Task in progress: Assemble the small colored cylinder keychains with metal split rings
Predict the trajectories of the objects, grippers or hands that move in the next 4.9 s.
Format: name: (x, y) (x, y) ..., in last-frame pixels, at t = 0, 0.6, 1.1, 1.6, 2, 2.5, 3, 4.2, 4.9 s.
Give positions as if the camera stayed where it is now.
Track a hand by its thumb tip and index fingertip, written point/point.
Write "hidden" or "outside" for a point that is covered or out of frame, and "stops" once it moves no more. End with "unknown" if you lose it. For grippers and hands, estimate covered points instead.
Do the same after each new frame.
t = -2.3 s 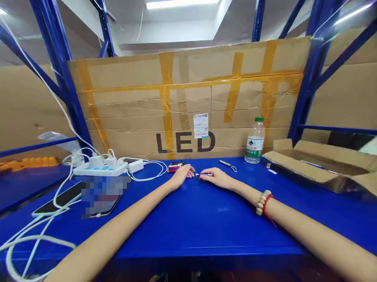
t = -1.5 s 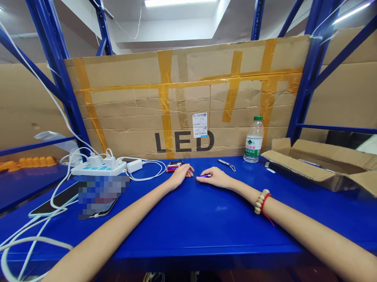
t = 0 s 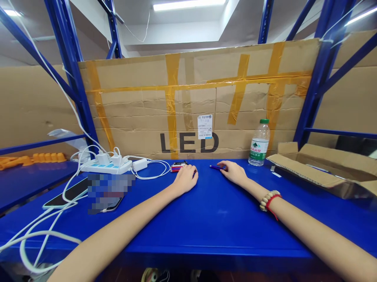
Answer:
purple cylinder keychain: (217, 167) (224, 165) (221, 167) (218, 169) (205, 174) (208, 173) (206, 178) stops
left hand: (196, 173)/(197, 176) (187, 173)/(186, 170) (194, 174)/(199, 171) (187, 172)/(191, 169) (191, 165)/(194, 167) (190, 164)/(193, 166) stops
right hand: (222, 170)/(217, 165) (225, 169)/(220, 167) (217, 170)/(215, 164) (218, 171)/(215, 169) (204, 173)/(200, 174) (203, 174)/(202, 176) (200, 182)/(203, 177) (202, 179)/(200, 176) (202, 178)/(197, 176)

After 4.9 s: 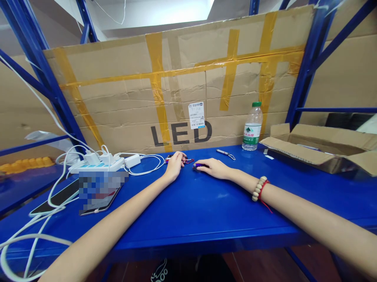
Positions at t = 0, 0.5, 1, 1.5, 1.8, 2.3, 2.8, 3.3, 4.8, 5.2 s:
purple cylinder keychain: (200, 165) (200, 165) (201, 165) (200, 164) (200, 166) (200, 165) (201, 164) (201, 164) (218, 152) (224, 152)
red cylinder keychain: (185, 161) (185, 161) (185, 161) (185, 161) (185, 161) (185, 160) (185, 160) (185, 160) (196, 167) (196, 164)
left hand: (182, 154)/(186, 157) (181, 154)/(187, 158) (182, 155)/(187, 157) (182, 154)/(187, 158) (182, 154)/(187, 158) (182, 154)/(187, 158) (182, 154)/(187, 158) (182, 154)/(187, 158) (194, 169)/(200, 166) (195, 167)/(198, 168)
right hand: (196, 168)/(192, 167) (196, 168)/(193, 167) (196, 168)/(195, 168) (197, 167)/(193, 166) (197, 168)/(193, 167) (196, 168)/(195, 167) (197, 168)/(195, 167) (197, 166)/(197, 169) (216, 154)/(213, 153) (197, 166)/(197, 171)

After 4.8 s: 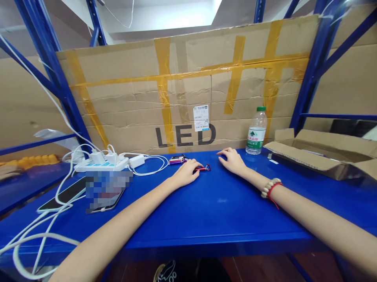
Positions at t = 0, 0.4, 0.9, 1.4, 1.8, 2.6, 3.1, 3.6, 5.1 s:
left hand: (198, 171)/(204, 168) (200, 169)/(203, 170) (201, 170)/(202, 169) (199, 169)/(200, 166) (200, 166)/(203, 166) (201, 169)/(201, 170) (192, 157)/(193, 157) (190, 156)/(195, 161) (191, 157)/(196, 164)
right hand: (220, 157)/(217, 155) (202, 168)/(201, 173) (202, 169)/(203, 170) (203, 168)/(204, 167) (202, 168)/(203, 163) (202, 169)/(200, 171) stops

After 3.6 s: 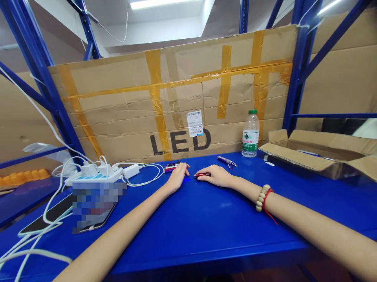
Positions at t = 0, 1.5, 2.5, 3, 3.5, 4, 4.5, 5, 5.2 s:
right hand: (197, 178)/(195, 178) (197, 176)/(195, 178) (196, 175)/(202, 180) (196, 174)/(202, 178) (198, 177)/(201, 179) (198, 175)/(199, 177) (198, 175)/(201, 178) stops

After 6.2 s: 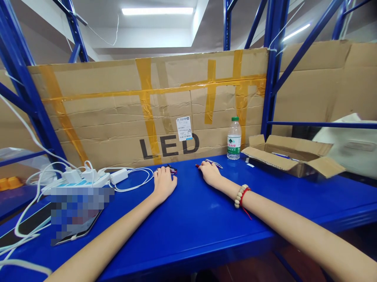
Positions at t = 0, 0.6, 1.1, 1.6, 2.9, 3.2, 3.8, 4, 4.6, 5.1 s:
pinkish-purple cylinder keychain: hidden hidden (174, 175) (181, 179) (186, 178) (186, 178) (187, 175) (188, 176) stops
left hand: (173, 175)/(171, 173) (173, 176)/(168, 174) (174, 176)/(173, 172) (176, 175)/(181, 171) (186, 176)/(182, 183) (185, 175)/(183, 184) (184, 173)/(181, 180) (185, 173)/(181, 179) (182, 171)/(181, 177) (176, 167)/(181, 176)
right hand: (204, 169)/(199, 171) (206, 170)/(203, 171) (194, 175)/(187, 171) (189, 178)/(185, 177) (186, 181)/(185, 178) (184, 180)/(187, 181) (185, 176)/(189, 182) stops

